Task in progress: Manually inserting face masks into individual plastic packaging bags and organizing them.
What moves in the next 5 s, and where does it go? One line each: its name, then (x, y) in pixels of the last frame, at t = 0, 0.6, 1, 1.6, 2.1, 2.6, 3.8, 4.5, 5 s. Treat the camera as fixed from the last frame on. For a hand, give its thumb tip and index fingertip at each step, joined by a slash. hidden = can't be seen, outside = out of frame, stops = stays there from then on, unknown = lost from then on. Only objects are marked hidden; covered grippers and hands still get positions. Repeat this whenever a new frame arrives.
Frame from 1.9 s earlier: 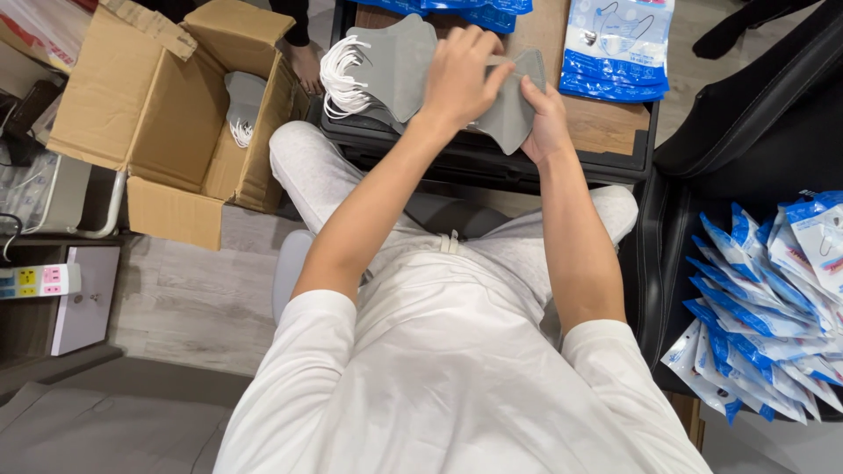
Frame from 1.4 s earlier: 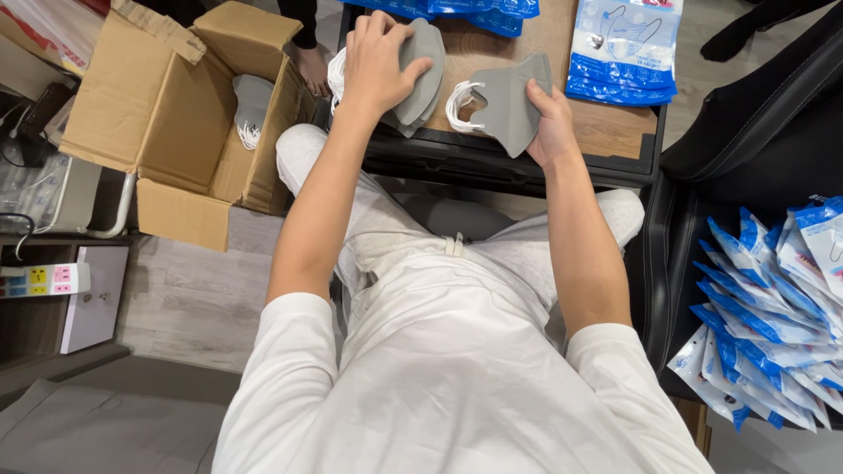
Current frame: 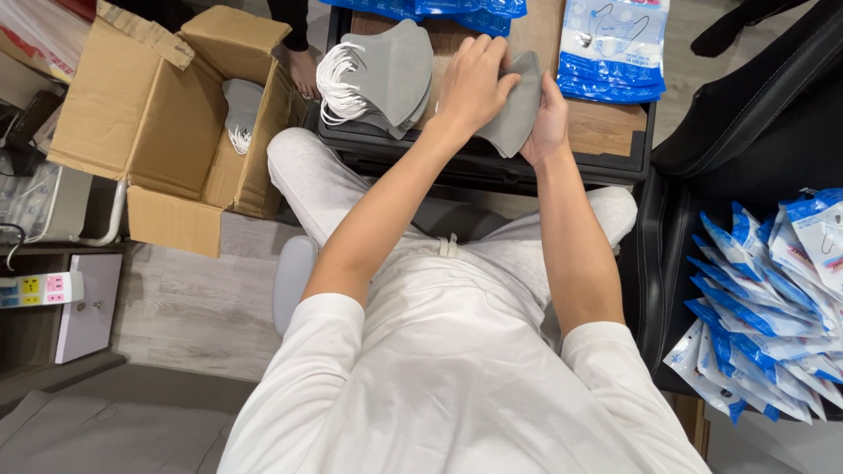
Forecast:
bunch of grey face masks: (511, 108) (511, 108) (500, 105) (498, 104) (521, 103) (511, 108) (488, 94) (497, 103) (503, 108)
blue and white plastic mask bag: (613, 38) (613, 38) (613, 38) (613, 38) (613, 38) (613, 38) (610, 36) (500, 84) (461, 57)
left hand: (516, 76)/(501, 72) (519, 79)/(509, 64) (479, 50)/(480, 36) (404, 48)/(395, 39) (498, 71)/(494, 58) (513, 76)/(504, 64) (599, 61)/(617, 59) (525, 125)/(520, 63) (461, 106)/(470, 108)
right hand: (546, 70)/(507, 61) (549, 69)/(511, 58) (518, 80)/(511, 74) (519, 80)/(511, 73) (518, 80)/(509, 73) (548, 70)/(510, 60) (588, 95)/(591, 82) (515, 86)/(515, 78) (519, 86)/(510, 74)

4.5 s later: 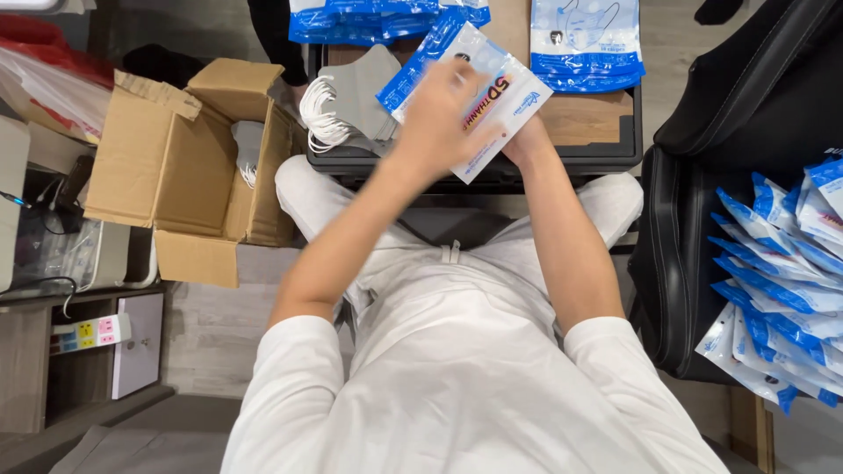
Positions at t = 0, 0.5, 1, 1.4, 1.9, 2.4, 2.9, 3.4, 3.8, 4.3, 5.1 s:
bunch of grey face masks: (473, 111) (480, 116) (510, 122) (478, 115) (478, 127) (504, 117) (507, 113) hidden hidden hidden hidden
blue and white plastic mask bag: (465, 95) (423, 76) (395, 81) (428, 80) (415, 101) (417, 96) (441, 111) (448, 101) (477, 127) (499, 137) (451, 186)
left hand: (498, 130)/(483, 72) (434, 121)/(442, 121) (433, 123)/(433, 116) (470, 138)/(463, 135) (466, 151)/(469, 81) (460, 156)/(486, 82) (474, 161)/(485, 99) (478, 166)/(497, 112) (502, 187)/(530, 142) (480, 164)/(493, 138) (430, 151)/(425, 172)
right hand: (488, 94)/(487, 85) (490, 92)/(483, 82) (528, 109)/(520, 86) (465, 119)/(469, 99) (474, 117)/(495, 120) (482, 115)/(506, 106) (477, 129)/(494, 104) (488, 148)/(498, 127) (489, 161)/(508, 125) (523, 153)/(517, 136) (505, 166)/(520, 123)

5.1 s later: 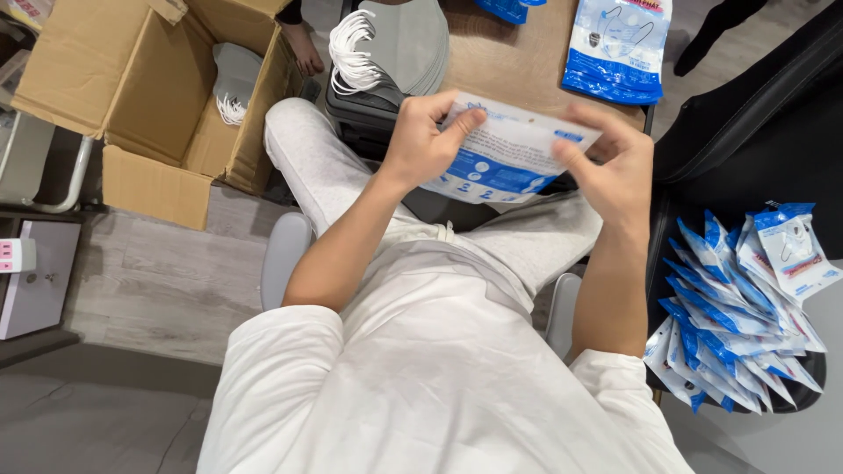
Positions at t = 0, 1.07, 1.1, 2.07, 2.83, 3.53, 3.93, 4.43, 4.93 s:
blue and white plastic mask bag: (507, 153) (497, 156) (497, 156) (492, 151) (829, 167) (761, 218) (774, 209) stops
second bunch of grey face masks: hidden hidden hidden hidden hidden hidden hidden (424, 23) (511, 91)
left hand: (482, 113)/(466, 136) (501, 136)/(497, 138) (499, 136)/(494, 140) (472, 120)/(461, 134) (461, 145)/(463, 111) (425, 98)/(431, 85) (423, 32)/outside outside (522, 63)/(514, 63)
right hand: (548, 147)/(572, 107) (517, 146)/(529, 155) (515, 148)/(526, 154) (542, 152)/(548, 161) outside/(835, 199) (783, 145)/(795, 147) (582, 46)/(563, 43) (529, 65)/(512, 59) (519, 74)/(515, 78)

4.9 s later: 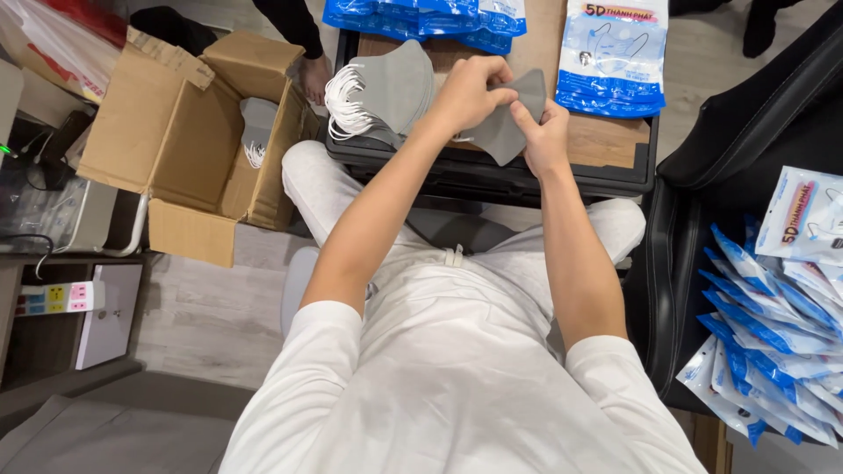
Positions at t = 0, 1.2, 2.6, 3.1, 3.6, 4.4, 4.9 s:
left hand: (516, 91)/(508, 92) (398, 51)/(410, 44) (521, 91)/(509, 82) (481, 64)/(474, 62) (401, 68)/(389, 49) (474, 81)/(468, 76) (506, 93)/(499, 88)
right hand: (514, 102)/(512, 106) (520, 98)/(515, 103) (512, 102)/(513, 97) (519, 101)/(516, 98) (517, 100)/(516, 97) (517, 99)/(512, 91) (552, 90)/(522, 84)

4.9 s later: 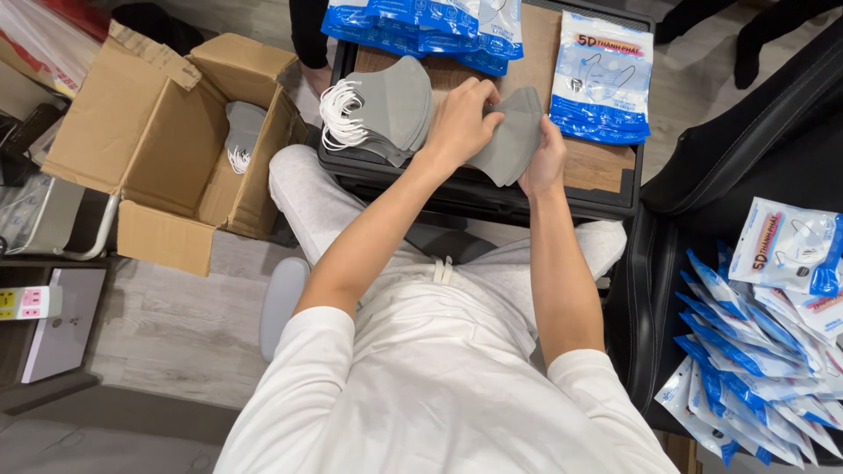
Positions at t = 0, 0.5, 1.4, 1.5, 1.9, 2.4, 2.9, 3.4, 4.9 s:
left hand: (500, 114)/(493, 109) (508, 116)/(499, 98) (408, 74)/(394, 51) (400, 82)/(383, 58) (389, 77)/(387, 69) (500, 109)/(495, 106) (509, 116)/(500, 108) (507, 114)/(501, 105) (397, 88)/(389, 73)
right hand: (545, 114)/(515, 106) (545, 115)/(514, 103) (514, 121)/(510, 120) (512, 120)/(508, 115) (515, 122)/(511, 121) (511, 121)/(510, 123) (547, 111)/(513, 99) (516, 120)/(510, 113) (518, 120)/(517, 120)

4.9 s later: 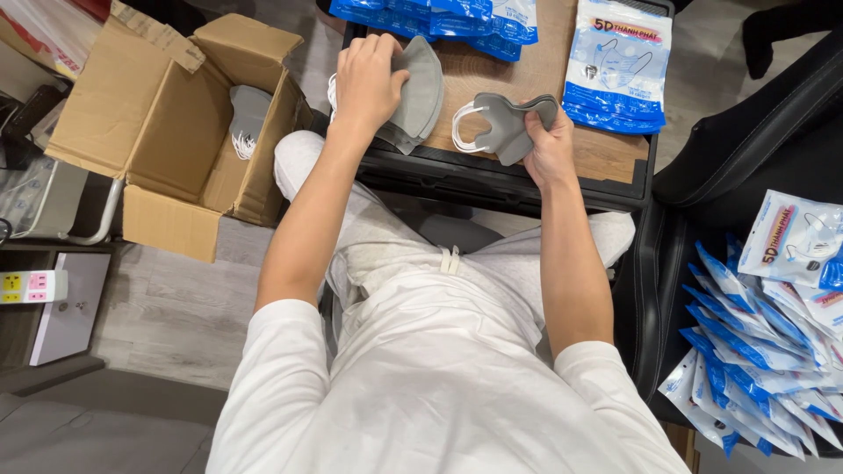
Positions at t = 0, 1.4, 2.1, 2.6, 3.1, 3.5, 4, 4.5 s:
second bunch of grey face masks: (508, 126) (524, 124) (516, 122) (515, 122) (515, 121) (526, 122) (526, 127) (517, 125)
left hand: (405, 73)/(396, 58) (525, 102)/(517, 87) (470, 70)/(468, 56) (402, 54)/(400, 49) (399, 46)/(396, 49) (511, 85)/(510, 88) (526, 96)/(516, 88) (505, 84)/(499, 78)
right hand: (529, 108)/(527, 108) (560, 98)/(529, 84) (534, 104)/(529, 94) (534, 106)/(530, 93) (534, 107)/(531, 92) (563, 96)/(527, 82) (561, 98)/(527, 85) (539, 103)/(530, 95)

